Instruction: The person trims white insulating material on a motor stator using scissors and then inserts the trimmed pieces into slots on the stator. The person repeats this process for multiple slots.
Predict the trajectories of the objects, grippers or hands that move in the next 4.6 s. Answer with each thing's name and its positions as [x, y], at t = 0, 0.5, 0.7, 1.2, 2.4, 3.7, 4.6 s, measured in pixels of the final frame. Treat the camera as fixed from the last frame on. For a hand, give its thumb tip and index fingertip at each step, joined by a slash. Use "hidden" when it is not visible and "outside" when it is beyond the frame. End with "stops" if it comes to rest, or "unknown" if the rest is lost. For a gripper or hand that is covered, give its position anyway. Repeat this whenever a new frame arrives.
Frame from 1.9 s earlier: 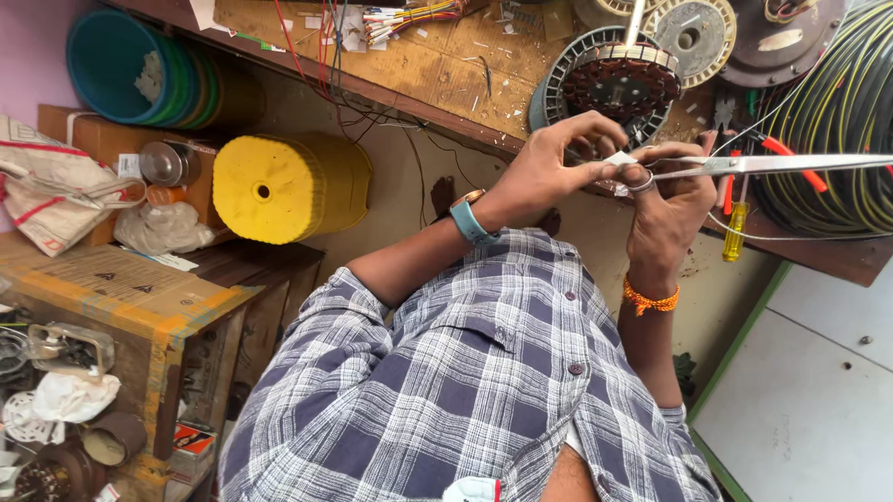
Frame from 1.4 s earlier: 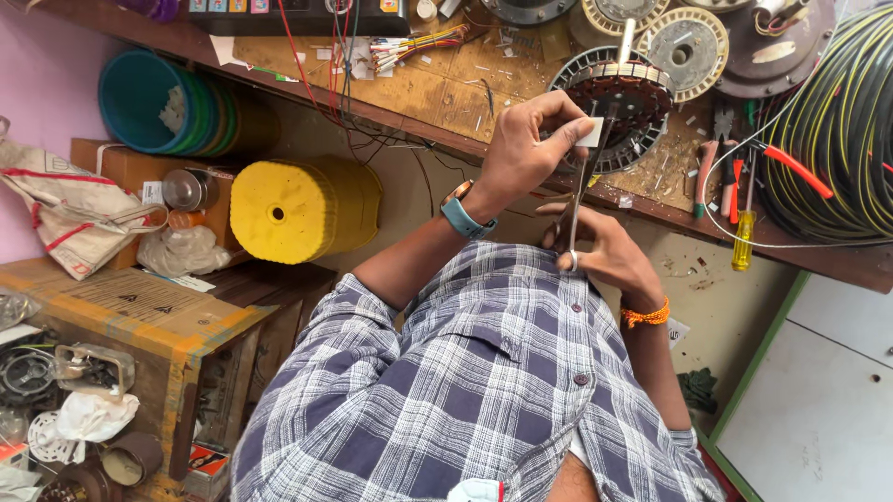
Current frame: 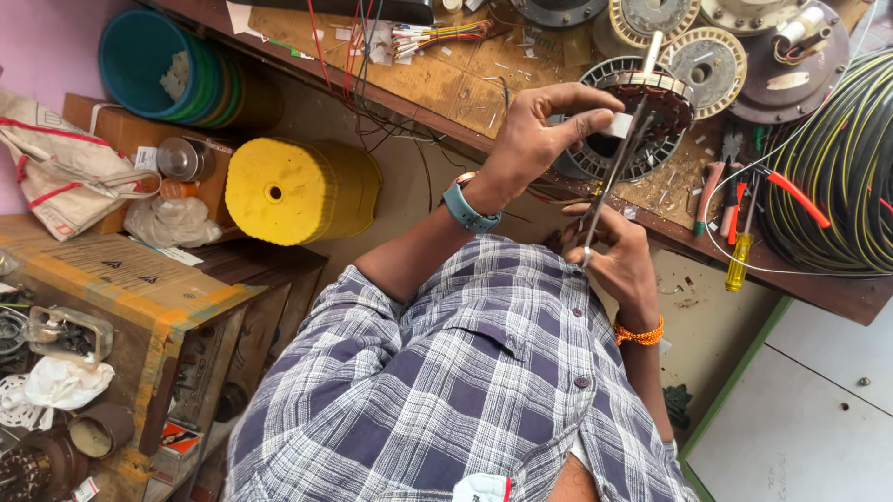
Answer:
steel scissors: [611, 177] [591, 181] [587, 182] [589, 178] [671, 177] [643, 194] [662, 190]
small white insulation piece: [617, 125] [607, 126] [599, 124] [585, 123] [617, 171] [649, 149] [633, 130]
left hand: [606, 120]/[616, 100] [596, 117]/[598, 110] [592, 114]/[592, 110] [586, 106]/[584, 110] [605, 166]/[606, 163] [648, 141]/[648, 142] [633, 122]/[652, 103]
right hand: [561, 256]/[569, 209] [551, 254]/[559, 224] [551, 254]/[558, 226] [553, 244]/[566, 231] [661, 207]/[681, 194] [599, 277]/[589, 228] [618, 248]/[625, 227]

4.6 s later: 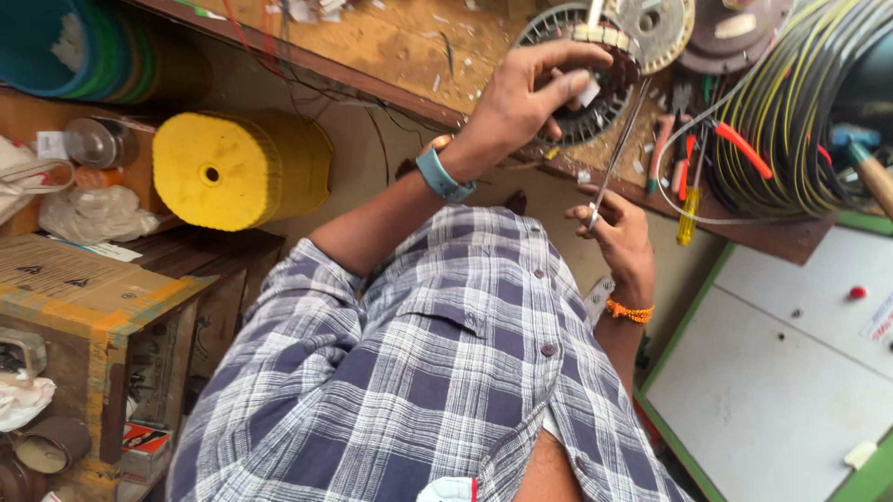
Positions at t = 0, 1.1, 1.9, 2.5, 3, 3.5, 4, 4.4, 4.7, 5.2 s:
steel scissors: [618, 151] [639, 123] stops
small white insulation piece: [585, 92] [583, 161] [603, 161] [601, 140] [588, 105] [620, 94] [569, 124] [573, 138] [582, 127] [580, 124]
left hand: [584, 84]/[603, 61] [578, 160]/[586, 142] [597, 166]/[597, 158] [594, 145]/[592, 145] [576, 116]/[575, 103] [605, 134]/[611, 114] [560, 129]/[560, 124] [569, 137]/[567, 136] [576, 131]/[569, 133] [573, 139]/[567, 133]
right hand: [578, 213]/[584, 190] [584, 162]/[595, 155] [596, 158]/[619, 162] [607, 145]/[620, 134] [594, 100]/[596, 90] [616, 107]/[631, 86] [567, 132]/[580, 124] [574, 142]/[586, 139] [586, 132]/[592, 118] [584, 127]/[586, 118]

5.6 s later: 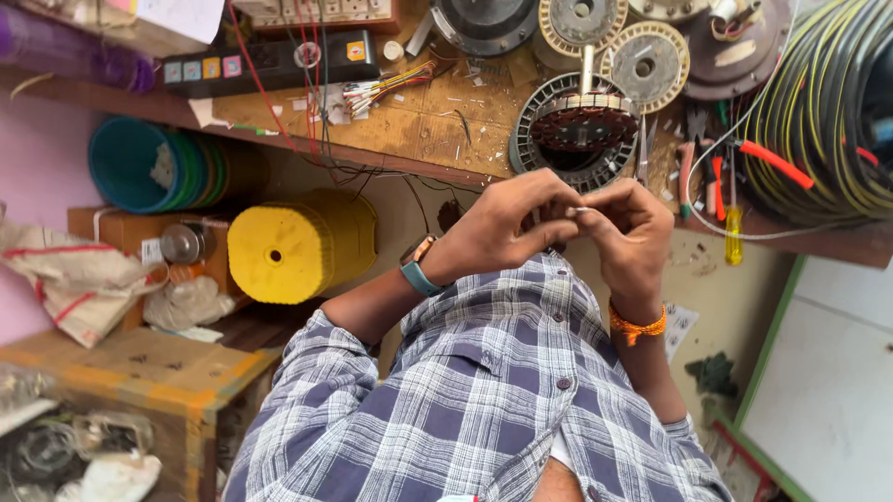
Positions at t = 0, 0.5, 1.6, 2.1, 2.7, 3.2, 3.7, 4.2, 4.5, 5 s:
small white insulation piece: [576, 211] [611, 204] [643, 169] [601, 148] [580, 153] [609, 131] [599, 132] [585, 135] stops
wound motor stator with shaft: [583, 123] [583, 123] [566, 129] [566, 130] [561, 127] [559, 135] [563, 131] [555, 132] [555, 128] [563, 127]
left hand: [573, 233]/[579, 206] [585, 221]/[588, 206] [547, 134]/[567, 120] [575, 145]/[588, 78] [584, 143]/[589, 102] [580, 143]/[583, 113] [585, 144]/[590, 111] [580, 141]/[582, 112] [576, 134]/[577, 104] [580, 135]/[580, 113]
right hand: [588, 212]/[593, 204] [608, 211]/[605, 210] [652, 169]/[656, 166] [606, 147]/[611, 146] [586, 157]/[589, 157] [612, 131]/[615, 126] [605, 132]/[609, 129] [596, 136]/[595, 135] stops

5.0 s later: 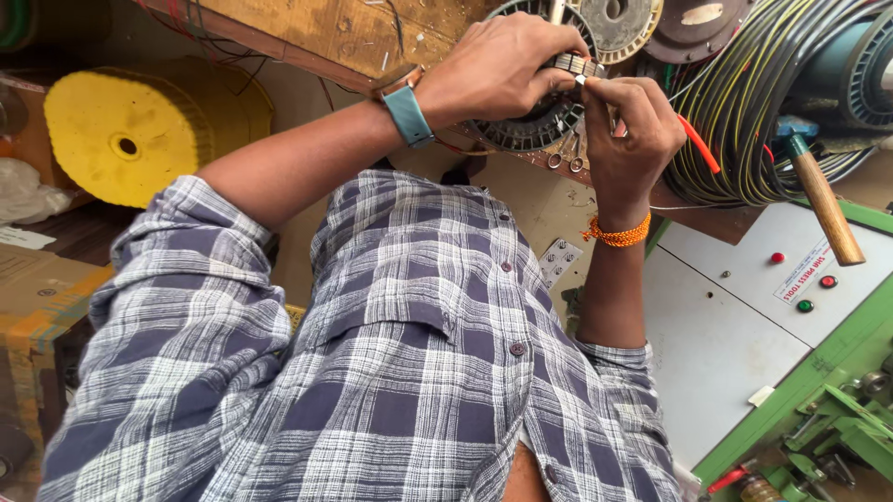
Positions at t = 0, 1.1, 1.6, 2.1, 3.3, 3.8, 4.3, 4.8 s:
wound motor stator with shaft: [558, 68] [561, 72] [550, 62] [556, 63] [538, 110] [543, 88] [545, 84] [545, 81]
left hand: [571, 82]/[576, 52] [577, 95]/[575, 45] [574, 85]/[569, 42] [573, 80]/[560, 43] [550, 127]/[546, 88] [547, 107]/[562, 68] [545, 103]/[564, 66] [545, 106]/[574, 69]
right hand: [585, 86]/[595, 84] [578, 91]/[602, 51] [572, 83]/[593, 46] [575, 81]/[592, 46] [551, 123]/[569, 93] [560, 104]/[581, 62] [554, 100]/[572, 58] [552, 97]/[573, 56]

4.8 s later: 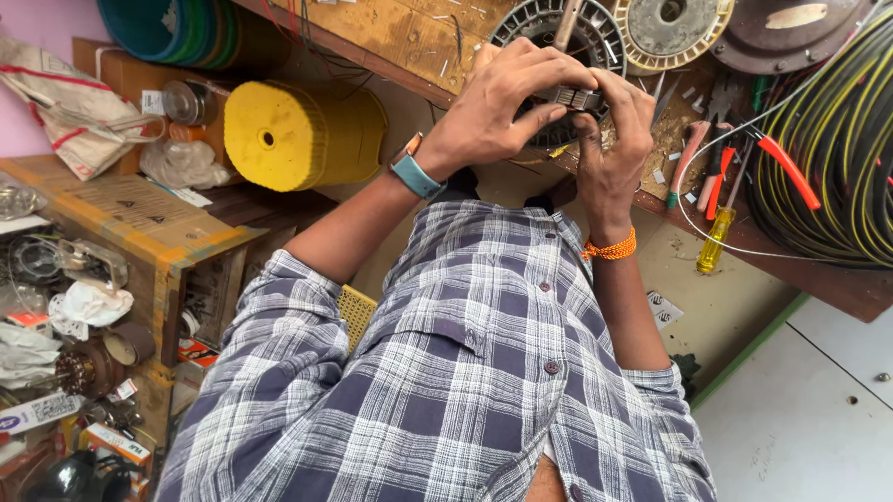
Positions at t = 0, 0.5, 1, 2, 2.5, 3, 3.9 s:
wound motor stator with shaft: [562, 96] [567, 95] [566, 100] [547, 101] [559, 90] [580, 58] [573, 57]
left hand: [562, 121]/[588, 85] [563, 109]/[586, 34] [560, 125]/[583, 36] [565, 118]/[568, 84] [565, 100]/[582, 63] [577, 74]/[599, 23] [569, 82]/[580, 23]
right hand: [568, 112]/[598, 72] [572, 113]/[596, 76] [573, 119]/[595, 79] [562, 116]/[579, 80] [578, 102]/[594, 68] [696, 124]/[695, 112] [755, 92]/[782, 89]

